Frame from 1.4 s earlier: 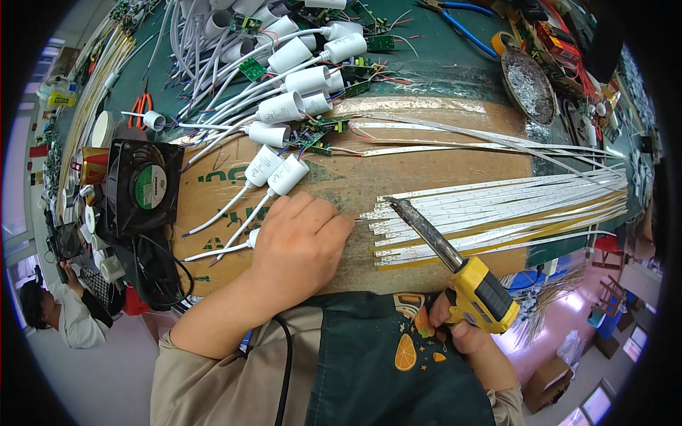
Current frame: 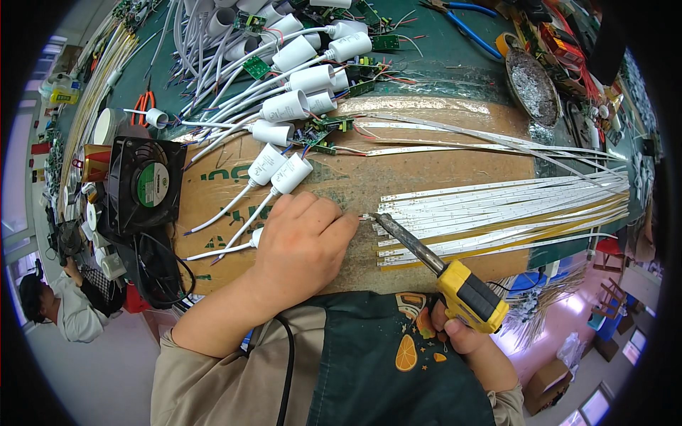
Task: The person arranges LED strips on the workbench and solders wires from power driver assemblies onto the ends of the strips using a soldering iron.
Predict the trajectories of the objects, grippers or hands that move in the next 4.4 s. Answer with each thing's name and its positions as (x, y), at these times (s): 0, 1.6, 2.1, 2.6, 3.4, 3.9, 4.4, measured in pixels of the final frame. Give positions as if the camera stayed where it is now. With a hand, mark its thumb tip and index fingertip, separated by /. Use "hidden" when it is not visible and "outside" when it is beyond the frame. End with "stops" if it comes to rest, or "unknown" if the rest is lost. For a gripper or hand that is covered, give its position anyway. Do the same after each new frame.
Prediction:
yellow soldering gun: (456, 279) (454, 277) (588, 238) (545, 232) (463, 281) (458, 283) (455, 278)
right hand: (445, 324)/(442, 323) (439, 320)/(438, 324) (549, 274)/(546, 224) (525, 281)/(519, 232) (440, 327)/(436, 302) (436, 326)/(434, 324) (435, 322)/(435, 322)

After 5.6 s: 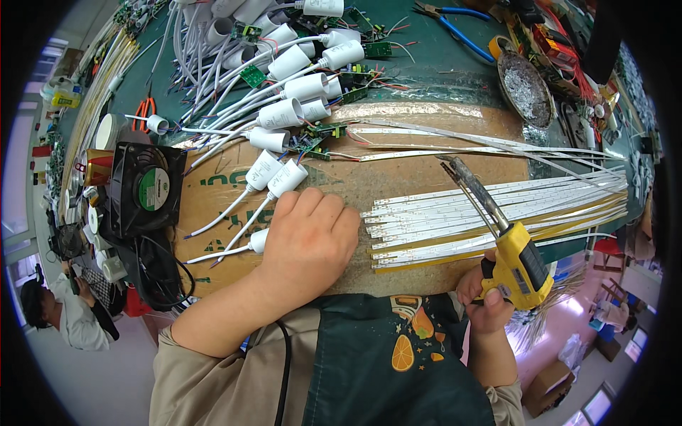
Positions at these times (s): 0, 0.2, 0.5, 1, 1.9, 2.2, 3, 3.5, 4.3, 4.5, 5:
yellow soldering gun: (514, 243) (514, 240) (516, 238) (522, 249) (519, 248) (521, 247) (524, 245) (525, 244) (484, 273) (476, 277) (459, 280)
white-capped driver assembly with cable: (259, 242) (259, 241) (257, 241) (246, 249) (264, 218) stops
white-capped driver assembly with cable: (342, 37) (342, 37) (342, 37) (342, 37) (340, 38) (345, 26) (278, 201) (272, 203) (266, 237) stops
long white LED strip: (469, 196) (469, 196) (468, 196) (466, 191) (465, 168) stops
left hand: (346, 227)/(344, 228) (346, 224)/(345, 224) (345, 225)/(347, 220) (337, 220)/(346, 210) (263, 72)/(258, 56) (249, 56)/(246, 43) (375, 229)/(376, 207) (360, 211)/(371, 203) (350, 215)/(363, 206) (351, 217)/(364, 208) (354, 223)/(367, 214)
right hand: (490, 294)/(482, 246) (491, 292)/(483, 243) (491, 292)/(483, 244) (493, 296)/(489, 245) (493, 294)/(491, 247) (494, 294)/(491, 246) (497, 294)/(492, 243) (496, 293)/(491, 244) (464, 316)/(458, 295) (447, 324)/(445, 316) (437, 324)/(436, 316)

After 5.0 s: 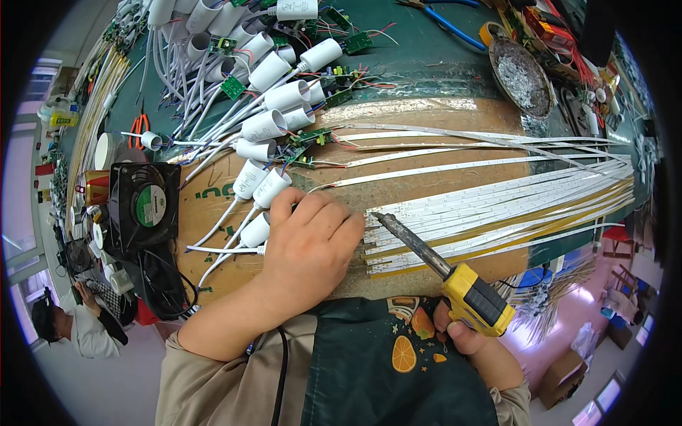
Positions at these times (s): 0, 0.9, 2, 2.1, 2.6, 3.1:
right hand: (439, 327)/(439, 318) (441, 322)/(439, 318) (442, 323)/(439, 323) (442, 322)/(439, 323) (443, 321)/(439, 316) (438, 320)/(435, 302)

